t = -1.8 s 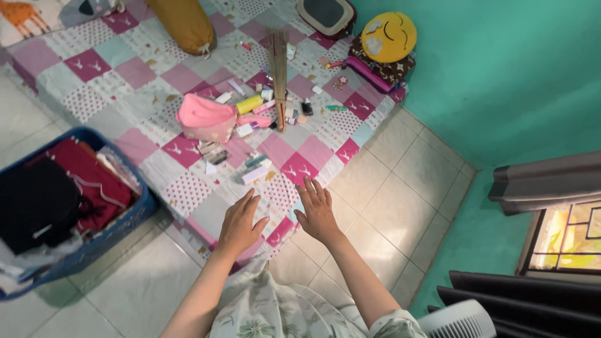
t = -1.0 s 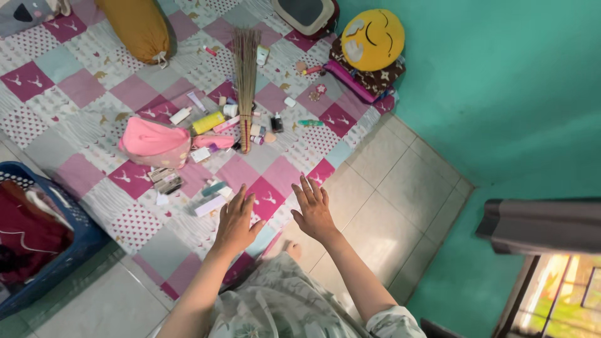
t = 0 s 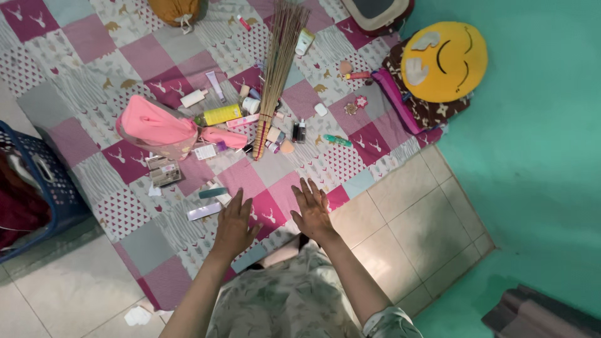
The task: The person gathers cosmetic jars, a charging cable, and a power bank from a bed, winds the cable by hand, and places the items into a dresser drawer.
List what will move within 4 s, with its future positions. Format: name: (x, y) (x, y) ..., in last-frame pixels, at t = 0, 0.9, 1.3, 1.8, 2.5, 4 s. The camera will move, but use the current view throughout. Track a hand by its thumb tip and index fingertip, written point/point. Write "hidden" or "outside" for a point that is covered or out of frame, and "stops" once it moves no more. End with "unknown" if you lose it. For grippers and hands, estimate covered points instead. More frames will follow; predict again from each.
small purple dropper bottle: (271, 146) (271, 146) (271, 146) (278, 157) (289, 177) outside
beige cosmetic jar with shiny lid: (275, 136) (275, 136) (275, 136) (283, 139) (283, 163) (159, 314)
peach makeup puff: (286, 147) (286, 147) (286, 147) (295, 155) (297, 162) (173, 291)
left hand: (260, 226)/(249, 198) (294, 192)/(282, 175) (292, 172)/(281, 155) (288, 147)/(284, 135) (283, 163)/(283, 156) outside
right hand: (293, 213)/(294, 187) (310, 170)/(307, 153) (299, 158)/(295, 143) (297, 159)/(292, 146) (300, 157)/(296, 151) (164, 315)/(153, 304)

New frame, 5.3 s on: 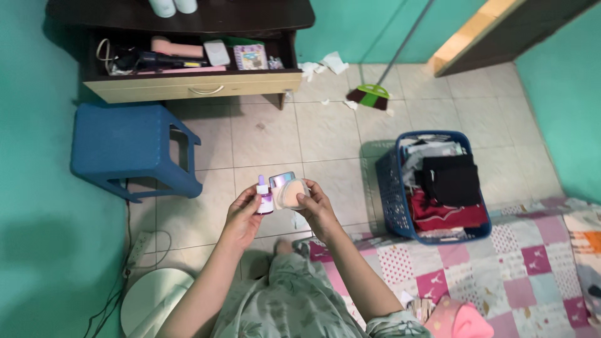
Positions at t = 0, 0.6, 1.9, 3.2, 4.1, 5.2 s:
small purple dropper bottle: (264, 198) (243, 114) (199, 19) outside outside hidden
beige cosmetic jar with shiny lid: (281, 187) (252, 84) outside outside outside hidden
peach makeup puff: (294, 193) (268, 106) (215, 4) outside outside hidden
left hand: (258, 195)/(262, 185) (235, 113)/(238, 109) (198, 16)/(201, 18) outside (213, 6)/outside (277, 156)/(285, 160)
right hand: (299, 194)/(299, 180) (275, 108)/(274, 100) (221, 9)/(223, 8) outside (225, 18)/(241, 0) (277, 191)/(300, 198)

